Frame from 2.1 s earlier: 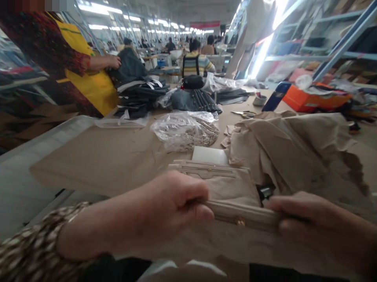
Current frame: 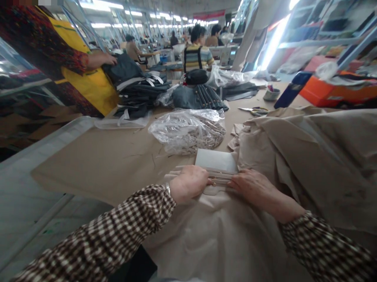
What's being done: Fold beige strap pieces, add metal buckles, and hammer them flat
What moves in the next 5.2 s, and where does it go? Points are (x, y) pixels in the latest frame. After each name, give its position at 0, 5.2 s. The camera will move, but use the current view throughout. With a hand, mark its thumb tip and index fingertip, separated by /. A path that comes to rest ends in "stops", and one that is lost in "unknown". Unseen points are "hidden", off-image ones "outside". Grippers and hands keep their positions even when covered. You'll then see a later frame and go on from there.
beige zippered fabric piece: (213, 227) (216, 208)
right hand: (228, 183)/(236, 188) (332, 160)/(329, 155)

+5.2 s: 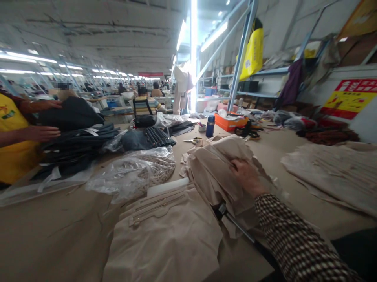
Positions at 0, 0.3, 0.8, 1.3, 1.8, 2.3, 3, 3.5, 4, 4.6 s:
beige zippered fabric piece: (224, 172) (222, 173) (218, 171) (216, 181) (212, 196) (210, 202) (214, 201) (206, 221) outside (173, 254)
right hand: (231, 167)/(231, 164) (227, 162)/(226, 165) (219, 161)/(219, 160) unknown

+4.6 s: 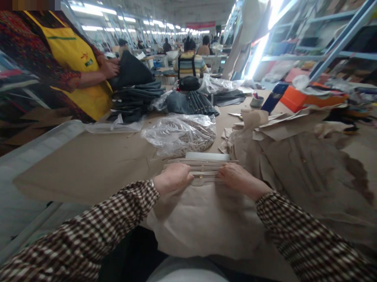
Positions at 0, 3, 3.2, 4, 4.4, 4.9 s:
beige zippered fabric piece: (300, 172) (300, 172) (300, 172) (307, 185) (313, 183) (300, 185)
left hand: (192, 176)/(186, 177) (193, 179)/(185, 180) (193, 179)/(190, 179) (197, 194)/(206, 188) (198, 194)/(206, 188) (205, 195)/(210, 187)
right hand: (219, 175)/(222, 179) (216, 179)/(221, 181) (216, 180)/(221, 183) (357, 180)/(345, 177) (320, 180)/(306, 174) (333, 174)/(341, 184)

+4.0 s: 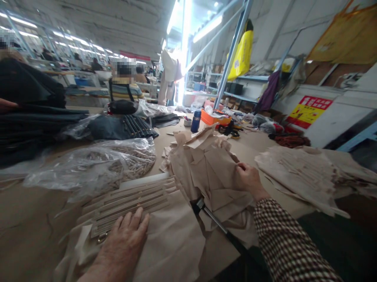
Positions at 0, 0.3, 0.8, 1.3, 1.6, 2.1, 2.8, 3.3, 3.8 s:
beige zippered fabric piece: (218, 180) (214, 179) (211, 183) (171, 210) (163, 200) outside hidden (133, 281) (134, 281)
left hand: (136, 231)/(148, 217) (136, 230)/(148, 217) (142, 228)/(150, 215) (179, 202)/(178, 197) (166, 190)/(174, 189) (184, 205)/(191, 204) outside (126, 221)/(118, 229) (139, 239)/(138, 243)
right hand: (236, 168)/(233, 168) (219, 175)/(215, 173) (225, 168)/(229, 173) (177, 193)/(170, 190) (204, 173)/(206, 159) (183, 195)/(174, 189) (151, 267)/(150, 245) (159, 208)/(166, 210) (155, 210)/(166, 210)

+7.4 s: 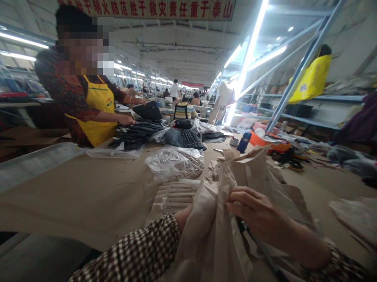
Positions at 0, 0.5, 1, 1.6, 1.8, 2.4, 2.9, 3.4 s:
beige zippered fabric piece: (212, 231) (213, 224) (220, 213) (237, 279) (226, 280) (194, 266) (195, 264) (191, 259)
right hand: (236, 208)/(227, 212) (229, 219)/(223, 218) (248, 191)/(246, 183) (257, 269)/(251, 258) outside (219, 217)/(227, 224) (218, 210)/(219, 216) (200, 226)/(195, 210)

